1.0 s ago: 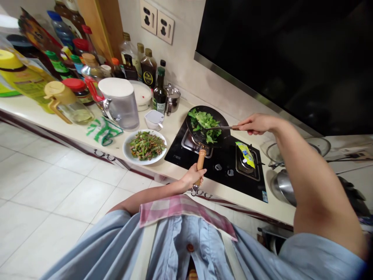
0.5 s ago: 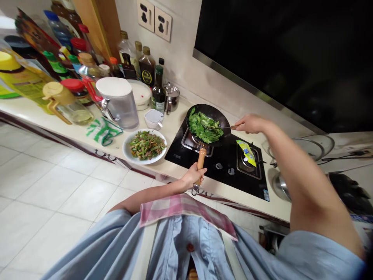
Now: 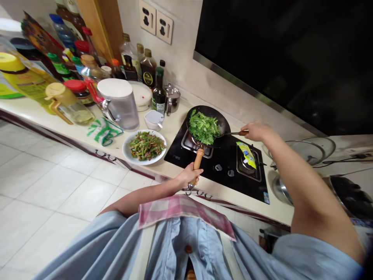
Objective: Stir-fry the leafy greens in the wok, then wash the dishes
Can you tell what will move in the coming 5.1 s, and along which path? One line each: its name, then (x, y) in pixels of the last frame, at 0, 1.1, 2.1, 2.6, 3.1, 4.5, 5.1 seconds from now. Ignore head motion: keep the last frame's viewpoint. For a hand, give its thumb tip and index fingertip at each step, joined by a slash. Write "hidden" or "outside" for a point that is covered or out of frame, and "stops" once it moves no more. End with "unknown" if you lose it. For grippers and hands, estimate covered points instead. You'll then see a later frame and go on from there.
metal spatula with wooden handle: (230, 134) (220, 119) (226, 121) (220, 136) (229, 124) (242, 133) (231, 126)
right hand: (246, 135)/(241, 134) (238, 124)/(230, 122) (240, 123)/(239, 123) (237, 133)/(236, 134) (248, 127)/(244, 129) (259, 128)/(257, 125) (250, 132)/(243, 130)

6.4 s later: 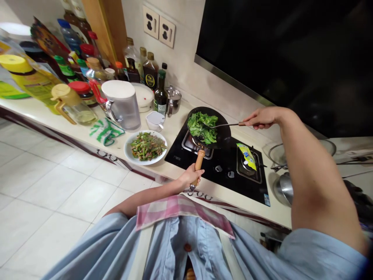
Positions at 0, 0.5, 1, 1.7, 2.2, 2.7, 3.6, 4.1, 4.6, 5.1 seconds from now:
metal spatula with wooden handle: (226, 125) (237, 135) (226, 124) (214, 134) (220, 137) (220, 137) (219, 138) (236, 136) (226, 126) (224, 130)
right hand: (245, 125)/(240, 125) (256, 129)/(253, 128) (241, 124)/(240, 123) (232, 134)/(230, 135) (240, 140)/(235, 139) unknown

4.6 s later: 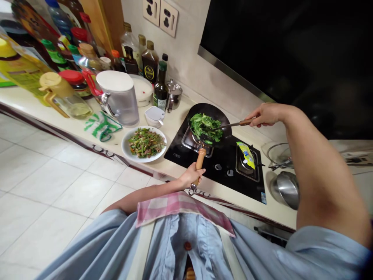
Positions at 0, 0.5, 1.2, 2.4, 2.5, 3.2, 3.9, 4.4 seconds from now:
metal spatula with wooden handle: (229, 125) (226, 129) (233, 124) (224, 129) (227, 122) (221, 132) (228, 130) (225, 128)
right hand: (250, 125)/(243, 124) (240, 129)/(238, 129) (253, 130)/(247, 127) (243, 128)/(241, 126) (245, 123)/(243, 121) (238, 132)/(233, 133) (245, 129)/(242, 128) (243, 125)/(242, 123)

